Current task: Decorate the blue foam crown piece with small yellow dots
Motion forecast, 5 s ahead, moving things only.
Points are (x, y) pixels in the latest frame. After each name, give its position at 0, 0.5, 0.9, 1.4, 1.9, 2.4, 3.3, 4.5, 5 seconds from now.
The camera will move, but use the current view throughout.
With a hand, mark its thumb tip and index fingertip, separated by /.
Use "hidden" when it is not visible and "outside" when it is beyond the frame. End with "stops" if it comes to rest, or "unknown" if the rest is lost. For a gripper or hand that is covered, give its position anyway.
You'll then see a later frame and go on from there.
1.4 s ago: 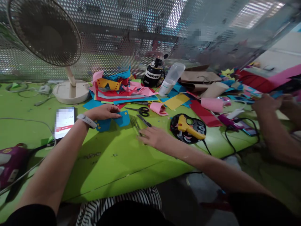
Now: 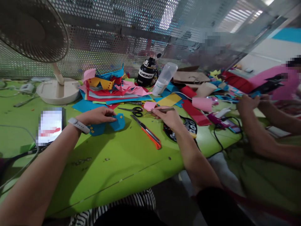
metal tweezers: (163, 110) (164, 108) (164, 109) (163, 110) (177, 106) (181, 105) (172, 107) (171, 107) (152, 111)
right hand: (152, 110)/(152, 112) (154, 103)/(154, 107) (152, 108)/(154, 111) (153, 108)/(154, 111) (164, 101)/(164, 106) (170, 99)/(169, 103) (162, 105)/(163, 110) (165, 105)/(167, 102) (147, 108)/(145, 106)

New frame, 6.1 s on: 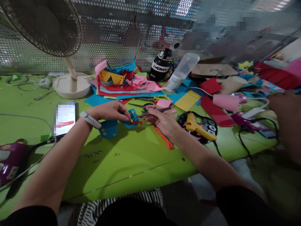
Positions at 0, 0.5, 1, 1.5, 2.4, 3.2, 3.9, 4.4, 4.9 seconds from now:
metal tweezers: (155, 112) (162, 113) (151, 123) (157, 114) (156, 115) (161, 111) (161, 111) (164, 111) (158, 117)
small yellow dot: hidden hidden (132, 134) (130, 119) (131, 119) (135, 114) (135, 114) (136, 114) (140, 116)
left hand: (130, 122)/(131, 122) (127, 119)/(128, 118) (128, 119)/(127, 118) (128, 119)/(128, 119) (128, 121)/(129, 121) (128, 120)/(131, 106) (129, 120)/(130, 116) (129, 120)/(132, 117) (133, 123)/(135, 118)
right hand: (146, 110)/(147, 108) (150, 113)/(149, 112) (144, 123)/(144, 123) (150, 111)/(149, 112) (149, 112)/(150, 111) (154, 107)/(156, 107) (154, 107)/(155, 107) (163, 102)/(153, 103) (144, 116)/(141, 116)

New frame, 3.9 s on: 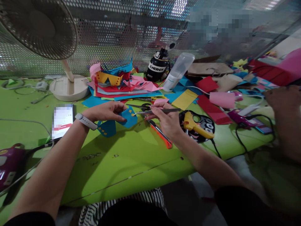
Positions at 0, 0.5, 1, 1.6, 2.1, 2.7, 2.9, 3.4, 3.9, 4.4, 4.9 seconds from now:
metal tweezers: (159, 111) (161, 111) (155, 117) (155, 118) (153, 120) (171, 100) (172, 93) (176, 75) (195, 100) (194, 103) (212, 105)
pink paper strip: (161, 102) (161, 102) (161, 102) (161, 102) (161, 102) (161, 102) (163, 99) (171, 66) (158, 99) stops
small yellow dot: (133, 115) (134, 115) (137, 117) (137, 117) (137, 116) (130, 119) (129, 121) (132, 125) stops
left hand: (127, 121)/(128, 117) (127, 121)/(130, 118) (131, 124)/(133, 119) (130, 123)/(132, 119) (133, 125)/(133, 122) (128, 122)/(128, 119) (128, 124)/(127, 121) (128, 123)/(127, 121) (128, 122)/(128, 121) stops
right hand: (151, 108)/(152, 108) (160, 103)/(151, 103) (142, 117)/(139, 116) (141, 118)/(139, 118) (137, 120)/(138, 120) (160, 101)/(161, 100) (160, 107)/(164, 100) (164, 78)/(164, 77) (192, 91)/(182, 99) (190, 100)/(188, 102) (202, 96)/(195, 99)

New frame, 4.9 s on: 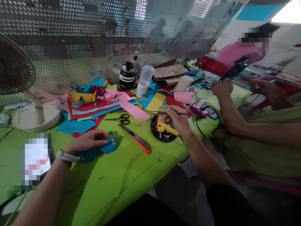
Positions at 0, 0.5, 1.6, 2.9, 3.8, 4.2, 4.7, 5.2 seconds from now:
blue foam crown piece: (99, 148) (99, 147) (99, 148) (91, 145) (92, 145) (91, 145) (92, 145) (89, 145)
yellow hot glue gun: (166, 127) (166, 127) (166, 127) (166, 127) (166, 127) (166, 127) (165, 127) (155, 123)
metal tweezers: (172, 114) (161, 109) (160, 116) (137, 140) (136, 143) (129, 144) stops
small yellow dot: (113, 143) (114, 143) (114, 142) (105, 139) (106, 140) (106, 140) (105, 140) (104, 138)
left hand: (110, 143)/(110, 141) (109, 143)/(110, 140) (110, 143)/(110, 140) (100, 139)/(102, 136) (101, 140)/(102, 136) (101, 140)/(102, 138) stops
right hand: (164, 108)/(160, 109) (157, 109)/(157, 109) (155, 118)/(156, 114) (133, 143)/(132, 139) (133, 144)/(130, 142) (142, 140)/(133, 138) (169, 134)/(169, 127) (148, 131)/(148, 130)

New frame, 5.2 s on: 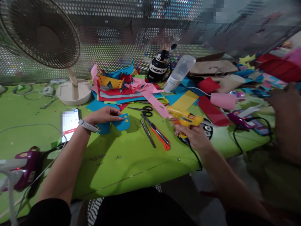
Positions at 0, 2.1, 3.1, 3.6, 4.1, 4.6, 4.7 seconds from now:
yellow hot glue gun: (184, 117) (148, 126) (148, 126) (146, 127) (150, 131) (193, 124) (192, 125)
right hand: (174, 125)/(173, 123) (144, 135)/(138, 133) (141, 133)/(138, 131) (141, 133)/(143, 133) (152, 136)/(153, 134) (193, 131)/(197, 123) (194, 128)/(195, 121)

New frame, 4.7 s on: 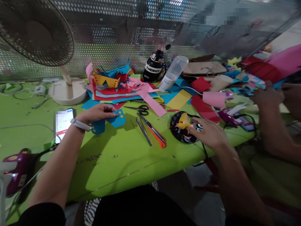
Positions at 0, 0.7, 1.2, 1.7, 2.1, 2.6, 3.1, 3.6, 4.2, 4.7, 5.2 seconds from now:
metal tweezers: (144, 131) (150, 129) (156, 127) (158, 130) (154, 134) (153, 130) (155, 127) (154, 131) stops
right hand: (188, 125)/(188, 119) (153, 128)/(150, 129) (149, 129)/(147, 129) (147, 132)/(144, 131) (143, 133)/(139, 132) (142, 130)/(140, 130) (144, 127)/(143, 127) (142, 131)/(141, 130) (142, 130)/(141, 125) stops

